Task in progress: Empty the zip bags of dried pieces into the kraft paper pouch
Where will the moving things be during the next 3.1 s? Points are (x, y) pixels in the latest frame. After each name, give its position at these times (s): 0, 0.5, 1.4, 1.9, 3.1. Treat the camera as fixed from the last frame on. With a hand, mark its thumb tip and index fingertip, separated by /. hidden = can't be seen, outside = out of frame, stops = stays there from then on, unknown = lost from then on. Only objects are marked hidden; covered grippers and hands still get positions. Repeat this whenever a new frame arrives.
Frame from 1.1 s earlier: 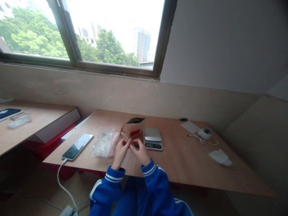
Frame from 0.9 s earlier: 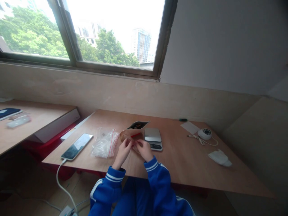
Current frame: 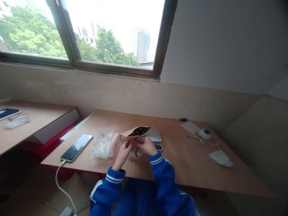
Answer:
small clear zip bag: (136, 148) (135, 143) stops
right hand: (133, 143)/(135, 144) (138, 135)/(138, 136) (141, 130)/(140, 130) (132, 139)/(131, 137) (139, 124)/(135, 123)

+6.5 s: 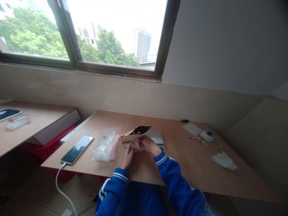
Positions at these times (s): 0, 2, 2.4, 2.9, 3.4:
right hand: (141, 146)/(139, 145) (147, 131)/(145, 132) (148, 133)/(144, 132) (147, 143)/(144, 144) (139, 144)/(141, 143)

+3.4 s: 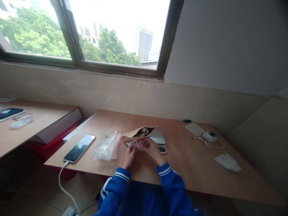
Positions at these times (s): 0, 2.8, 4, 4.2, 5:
kraft paper pouch: (137, 134) (137, 129) stops
small clear zip bag: (136, 145) (134, 153) (113, 144) (113, 147) (110, 147)
left hand: (137, 146)/(136, 142) (134, 145)/(136, 145) (116, 136)/(114, 130) (117, 145)/(116, 137) (130, 143)/(133, 135)
right hand: (141, 144)/(143, 142) (140, 146)/(137, 137) unknown

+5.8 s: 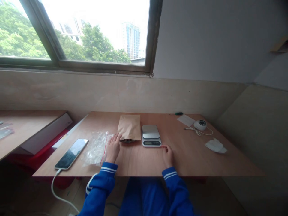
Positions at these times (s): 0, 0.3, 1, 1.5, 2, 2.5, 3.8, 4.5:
left hand: (117, 143)/(122, 136) (133, 152)/(136, 154) (133, 154)/(136, 157) (133, 154)/(136, 156) (133, 154)/(136, 156) (133, 153)/(135, 155) (129, 145)/(125, 142) (129, 141)/(127, 141)
right hand: (164, 148)/(162, 148) (164, 146)/(163, 145) (164, 144)/(164, 141) (160, 146)/(157, 139) (159, 146)/(155, 143) (163, 144)/(160, 140) (167, 145)/(165, 144) (167, 145)/(165, 143)

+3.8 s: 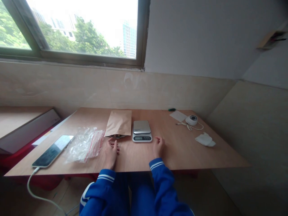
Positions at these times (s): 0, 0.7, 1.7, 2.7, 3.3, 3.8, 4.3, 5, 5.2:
clump of tan dried pieces: hidden hidden hidden (114, 142) (115, 147) (139, 128) stops
left hand: (117, 140)/(114, 138) (118, 136)/(116, 137) (119, 140)/(109, 136) (118, 142)/(114, 143) (122, 148)/(113, 142) (141, 131)/(138, 125) (118, 144)/(108, 143) (114, 144)/(112, 145) (113, 147)/(111, 150)

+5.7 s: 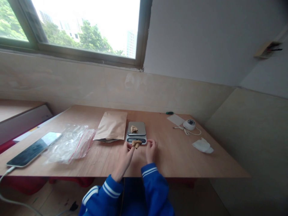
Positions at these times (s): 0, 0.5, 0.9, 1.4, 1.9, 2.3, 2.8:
tan and brown dried pieces: (136, 144) (141, 130) stops
left hand: (133, 145)/(131, 148) (138, 132)/(137, 133) (115, 144)/(111, 140) (110, 140)/(105, 142) (110, 142)/(109, 141) (114, 139)/(111, 141) (118, 140)/(113, 140)

